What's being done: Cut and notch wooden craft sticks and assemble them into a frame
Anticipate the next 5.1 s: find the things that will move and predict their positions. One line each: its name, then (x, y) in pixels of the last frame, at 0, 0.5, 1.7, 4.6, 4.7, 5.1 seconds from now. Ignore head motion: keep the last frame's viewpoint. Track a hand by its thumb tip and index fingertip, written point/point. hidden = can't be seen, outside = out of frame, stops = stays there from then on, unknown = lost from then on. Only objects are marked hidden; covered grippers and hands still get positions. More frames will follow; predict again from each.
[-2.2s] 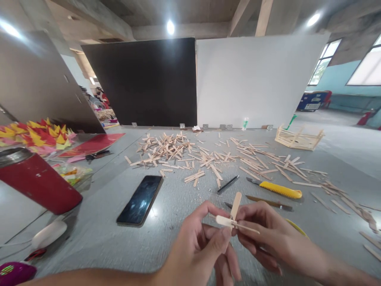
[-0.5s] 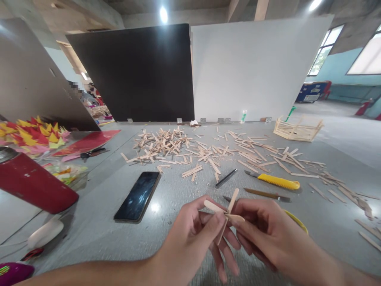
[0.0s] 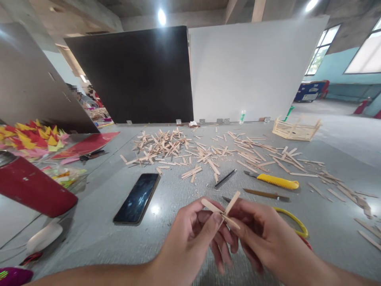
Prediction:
crossed wooden craft stick assembly: (224, 215) (220, 220) (225, 209) (214, 195) (215, 197) (222, 205)
left hand: (229, 213)/(228, 227) (217, 211)/(227, 225) (232, 216)/(226, 200) (210, 195)/(214, 195) (212, 198)/(215, 200) (219, 206)/(220, 195)
right hand: (219, 223)/(226, 237) (233, 214)/(222, 206) (235, 208)/(232, 217) unknown

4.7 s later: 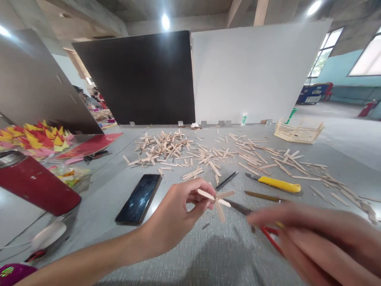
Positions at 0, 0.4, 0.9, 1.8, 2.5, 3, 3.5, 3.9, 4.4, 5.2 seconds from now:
crossed wooden craft stick assembly: (216, 199) (223, 207) (226, 203) (204, 199) (207, 201) (212, 207) (218, 208) (216, 214) stops
left hand: (212, 200)/(215, 202) (220, 208)/(221, 197) (226, 204)/(223, 187) (201, 200)/(209, 187) (206, 208)/(206, 205) (214, 212)/(215, 212) (219, 216)/(218, 193) (220, 222)/(214, 215) (218, 224)/(212, 217) (215, 222)/(217, 211)

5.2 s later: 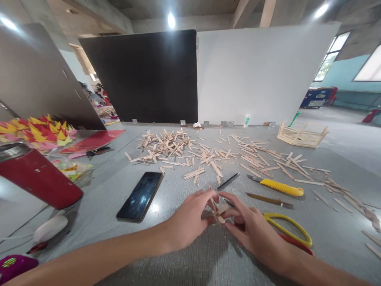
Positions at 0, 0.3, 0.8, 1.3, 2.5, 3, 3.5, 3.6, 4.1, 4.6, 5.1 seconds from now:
crossed wooden craft stick assembly: (217, 214) (219, 218) (219, 218) (219, 217) (156, 162) (153, 162) (151, 160) hidden hidden hidden hidden
left hand: (217, 222)/(218, 211) (218, 223)/(224, 206) (220, 226)/(227, 203) (216, 223)/(225, 200) (161, 159)/(161, 156) (159, 162)/(158, 158) (159, 153)/(158, 148) (164, 154)/(162, 146) (199, 172)/(197, 166) (201, 155)/(201, 149) (200, 152)/(199, 147)
right hand: (225, 224)/(216, 197) (227, 225)/(217, 198) (226, 223)/(217, 196) (228, 221)/(221, 193) (228, 213)/(223, 192) (228, 214)/(222, 193) stops

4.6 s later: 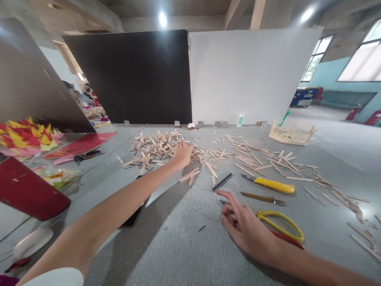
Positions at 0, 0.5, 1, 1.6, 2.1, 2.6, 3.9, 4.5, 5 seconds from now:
crossed wooden craft stick assembly: hidden hidden (185, 149) (182, 150) (212, 188) (220, 199) hidden hidden hidden
left hand: (196, 156)/(195, 150) (194, 153)/(193, 148) (192, 150)/(191, 148) (189, 146)/(188, 144) (208, 178)/(214, 172) (226, 202)/(225, 195) (112, 153)/(111, 152) unknown
right hand: (223, 217)/(215, 194) (224, 217)/(216, 195) (223, 217)/(215, 196) (223, 217)/(215, 196) (230, 197)/(221, 192) (220, 207)/(219, 213) (228, 227)/(223, 216) stops

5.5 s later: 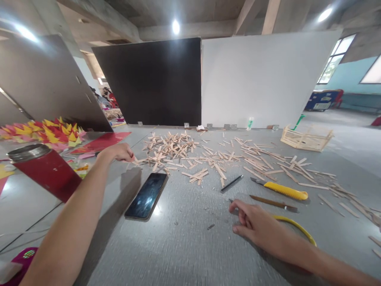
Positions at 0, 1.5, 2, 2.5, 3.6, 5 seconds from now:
left hand: (138, 162)/(135, 160) (152, 161)/(149, 159) (144, 150)/(142, 149) (142, 150)/(141, 148) (155, 154)/(153, 151) (243, 187)/(239, 173)
right hand: (237, 228)/(232, 218) (237, 228)/(233, 218) (237, 229)/(232, 218) (237, 227)/(232, 218) (237, 228)/(232, 218) (240, 201)/(241, 201)

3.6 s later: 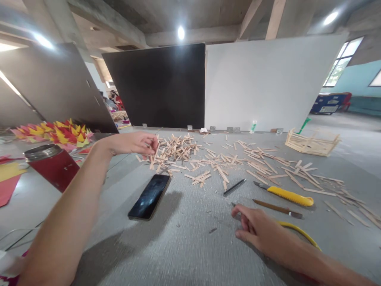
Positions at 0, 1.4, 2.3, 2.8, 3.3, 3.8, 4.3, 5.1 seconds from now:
crossed wooden craft stick assembly: hidden (243, 195) (241, 192) (244, 197) (252, 201) (241, 196) (242, 201) (248, 202)
left hand: (159, 156)/(157, 153) (245, 191)/(242, 177) (244, 192)/(238, 178) (248, 205)/(248, 207) (256, 211)/(250, 207) (248, 197)/(237, 189) (248, 208)/(242, 206) (252, 208)/(246, 203)
right hand: (240, 233)/(234, 223) (243, 205)/(243, 205) (253, 198)/(252, 208) (254, 202)/(256, 182) (260, 200)/(249, 194) (249, 198)/(242, 198) (248, 196)/(249, 211) (251, 191)/(254, 210)

